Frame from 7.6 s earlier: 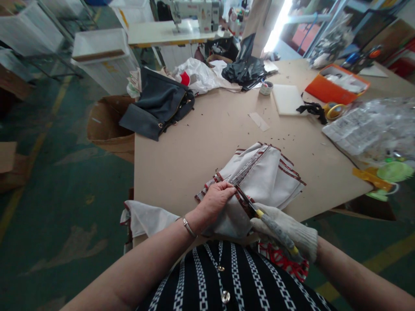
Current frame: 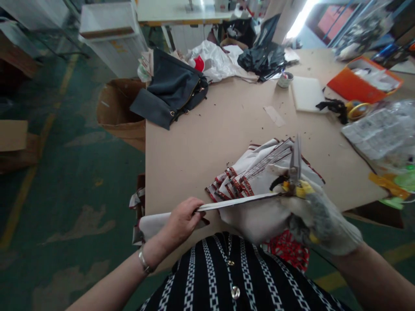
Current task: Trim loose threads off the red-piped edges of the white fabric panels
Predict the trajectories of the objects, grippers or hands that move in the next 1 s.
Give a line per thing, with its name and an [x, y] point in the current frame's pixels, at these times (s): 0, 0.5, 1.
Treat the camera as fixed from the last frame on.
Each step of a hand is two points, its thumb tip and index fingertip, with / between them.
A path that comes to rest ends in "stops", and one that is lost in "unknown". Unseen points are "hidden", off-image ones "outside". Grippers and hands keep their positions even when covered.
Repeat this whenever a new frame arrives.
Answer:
white fabric panel with red piping: [250, 214] [313, 186] [286, 183]
left hand: [206, 211]/[209, 211] [261, 201]/[261, 207] [253, 192]/[251, 196]

